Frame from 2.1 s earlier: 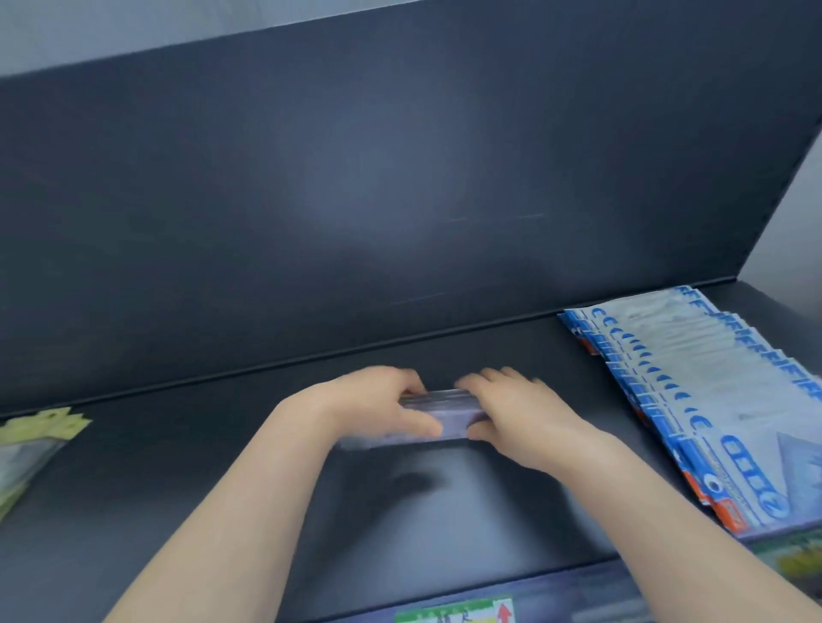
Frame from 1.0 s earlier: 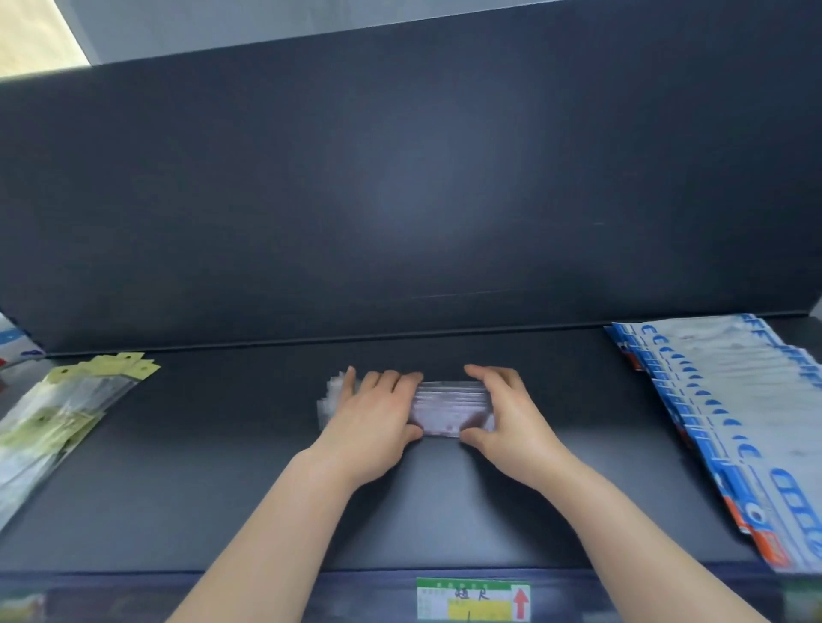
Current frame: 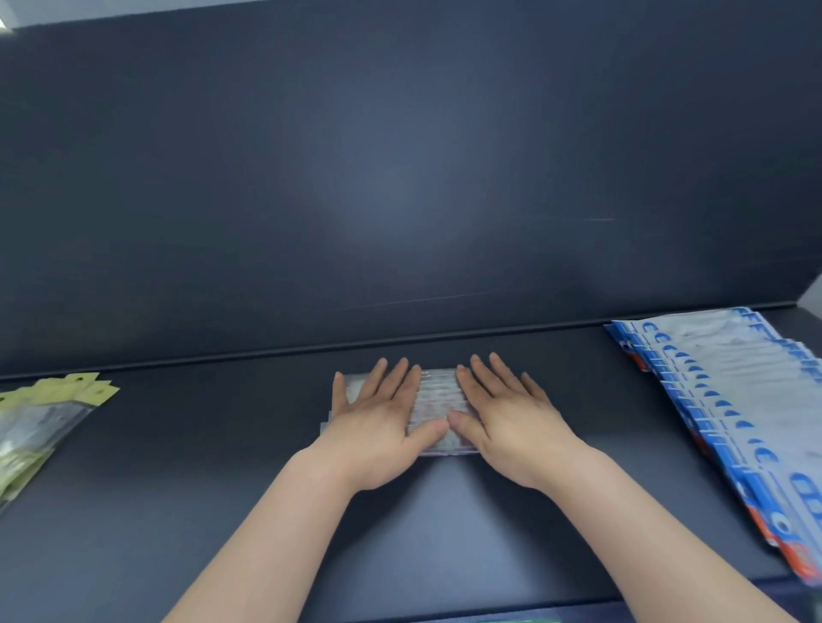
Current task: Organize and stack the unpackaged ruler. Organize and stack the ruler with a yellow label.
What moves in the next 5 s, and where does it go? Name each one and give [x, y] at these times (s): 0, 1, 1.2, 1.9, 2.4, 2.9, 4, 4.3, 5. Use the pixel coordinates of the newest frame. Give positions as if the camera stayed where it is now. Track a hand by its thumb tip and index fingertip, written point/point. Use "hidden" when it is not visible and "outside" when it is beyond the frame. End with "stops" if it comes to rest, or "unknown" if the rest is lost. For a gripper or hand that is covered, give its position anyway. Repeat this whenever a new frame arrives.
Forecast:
stack of clear rulers: [430, 411] [437, 446] [436, 447] [436, 484] [443, 491] [447, 489] [343, 484] stops
stack of yellow-labeled rulers: [36, 426] [36, 426] [36, 426] [36, 426] [36, 426] [36, 426] [36, 426] [36, 426] [119, 452]
left hand: [441, 418]/[416, 362] [448, 434]/[402, 379] [448, 456]/[409, 387] [458, 530]/[409, 420] [455, 461]/[417, 393] [460, 435]/[422, 380] outside outside outside
right hand: [452, 408]/[462, 359] [452, 416]/[464, 373] [455, 429]/[463, 378] [462, 475]/[475, 405] [460, 443]/[467, 391] [467, 429]/[469, 385] [44, 558]/[81, 497] outside/[26, 495] [7, 531]/[92, 404]

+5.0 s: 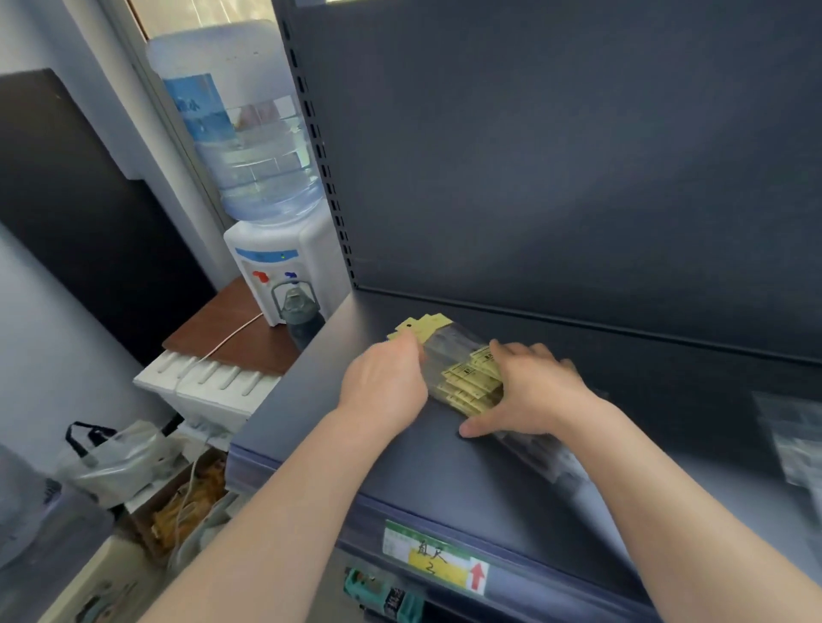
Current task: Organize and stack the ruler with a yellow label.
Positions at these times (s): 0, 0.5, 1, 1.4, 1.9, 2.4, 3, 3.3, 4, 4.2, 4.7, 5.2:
stack of yellow-labeled rulers: [478, 383] [484, 405] [492, 419] [479, 432] [477, 426] [466, 421] [493, 386] [489, 376] [462, 361] [462, 364] [464, 365] [475, 372]
left hand: [404, 361]/[414, 347] [454, 430]/[478, 367] [441, 430]/[460, 379] [417, 446]/[444, 388] [420, 438]/[428, 394] [413, 432]/[403, 390] [454, 371]/[447, 349] [445, 360]/[442, 347] [429, 358]/[440, 339] [424, 359]/[436, 343] [439, 351]/[461, 321] [445, 448]/[453, 398]
right hand: [457, 427]/[490, 335] [494, 437]/[505, 381] [496, 454]/[515, 402] [487, 485]/[511, 423] [475, 465]/[489, 413] [458, 456]/[479, 414] [522, 390]/[527, 364] [522, 382]/[516, 361] [520, 385]/[520, 338] [517, 385]/[515, 343] [496, 354]/[480, 330] [499, 371]/[486, 348]

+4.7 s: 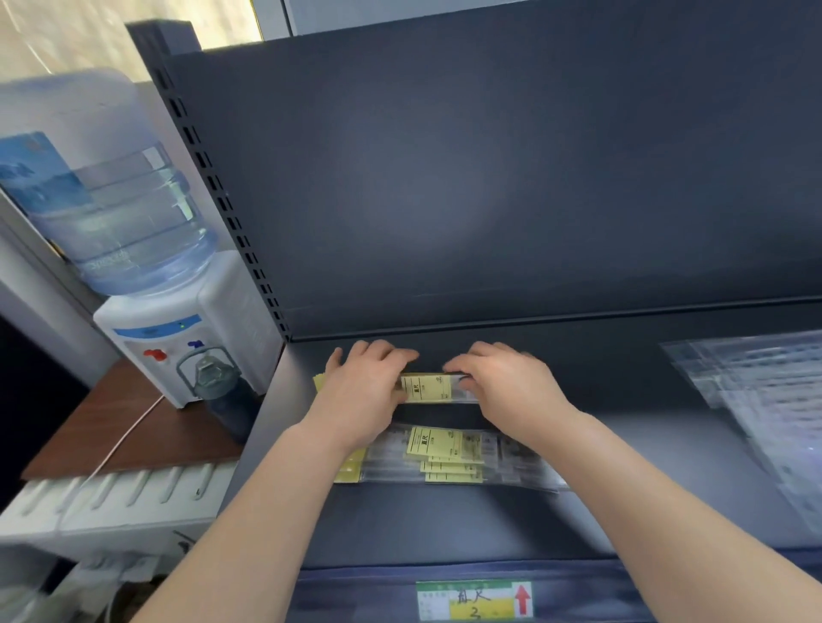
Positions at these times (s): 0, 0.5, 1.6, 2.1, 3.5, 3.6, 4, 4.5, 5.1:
stack of yellow-labeled rulers: [426, 389] [441, 394] [441, 403] [445, 397] [454, 398] [455, 397] [458, 394] [466, 391] [469, 392]
left hand: [405, 383]/[417, 347] [445, 480]/[434, 426] [397, 415]/[395, 382] [396, 409]/[375, 369] [431, 414]/[429, 385] [432, 413]/[430, 385] [433, 411]/[430, 381] [440, 409]/[439, 374] [442, 406]/[432, 366]
right hand: [463, 370]/[440, 351] [469, 385]/[450, 367] [506, 422]/[492, 359] [494, 422]/[494, 368] [526, 380]/[525, 380] [531, 380]/[535, 382] [544, 369]/[541, 374] [560, 351]/[557, 362] [552, 376]/[551, 372]

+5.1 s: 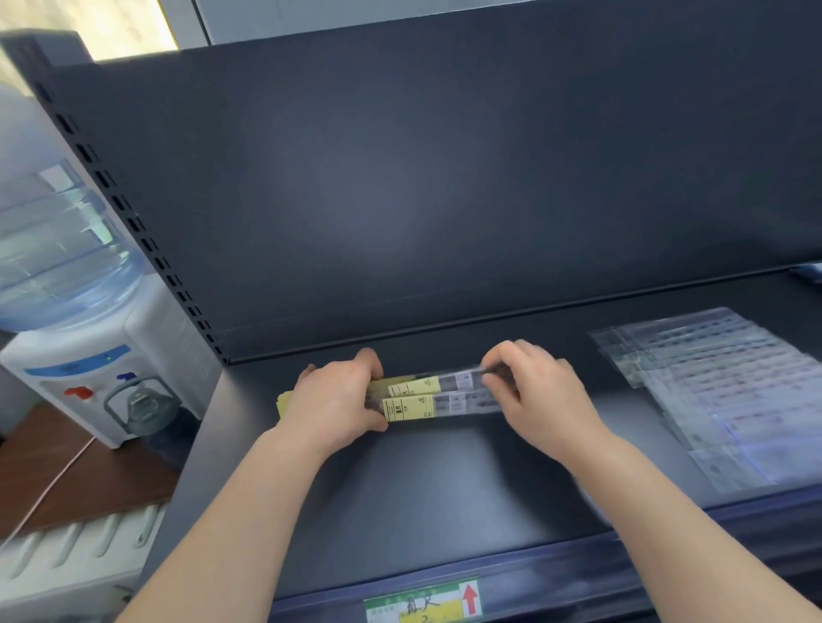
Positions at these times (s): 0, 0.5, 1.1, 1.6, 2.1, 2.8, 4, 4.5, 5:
stack of yellow-labeled rulers: [411, 398] [412, 398] [404, 403] [403, 401] [395, 404] [388, 409] [376, 403] [371, 389] [371, 403]
left hand: [387, 416]/[374, 376] [397, 382]/[382, 385] [380, 401]/[368, 403] [387, 422]/[378, 391] [338, 439]/[337, 400] [346, 443]/[309, 367] [342, 413]/[351, 368] [375, 399]/[353, 346] [376, 424]/[343, 370]
right hand: [489, 374]/[487, 371] [481, 406]/[474, 359] [481, 366]/[458, 369] [481, 396]/[461, 370] [463, 410]/[443, 359] [453, 416]/[435, 369] [435, 399]/[412, 357] [403, 379]/[401, 339] [408, 403]/[405, 357]

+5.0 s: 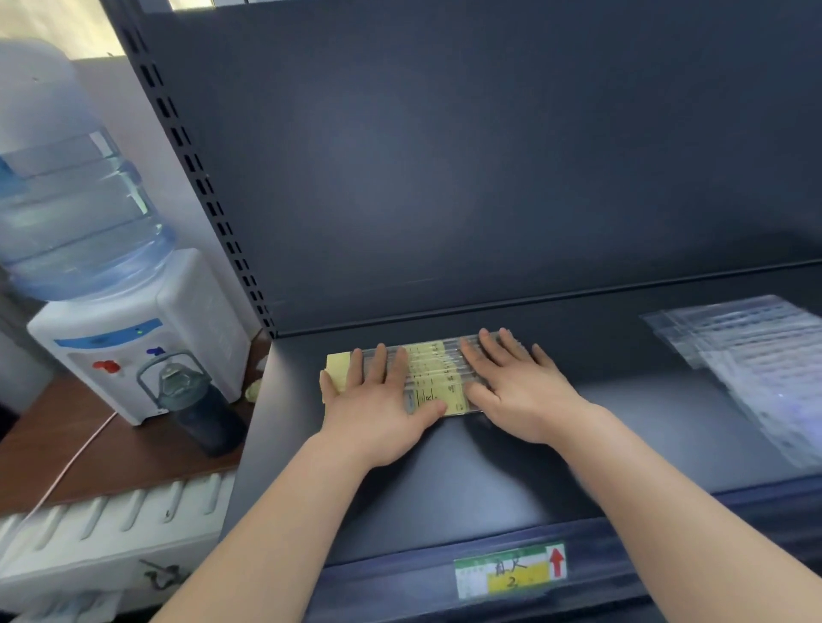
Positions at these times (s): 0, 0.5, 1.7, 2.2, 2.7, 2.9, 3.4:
stack of yellow-labeled rulers: [432, 378] [439, 398] [448, 425] stops
left hand: [441, 398]/[400, 345] [434, 426]/[414, 374] [440, 439]/[395, 383] [426, 409]/[369, 357] [423, 400]/[363, 349] [427, 398]/[376, 356] [441, 424]/[408, 372]
right hand: [472, 378]/[465, 334] [478, 414]/[473, 363] [476, 425]/[470, 377] [446, 405]/[448, 365] [470, 380]/[488, 346] [473, 379]/[488, 346] [491, 397]/[482, 367]

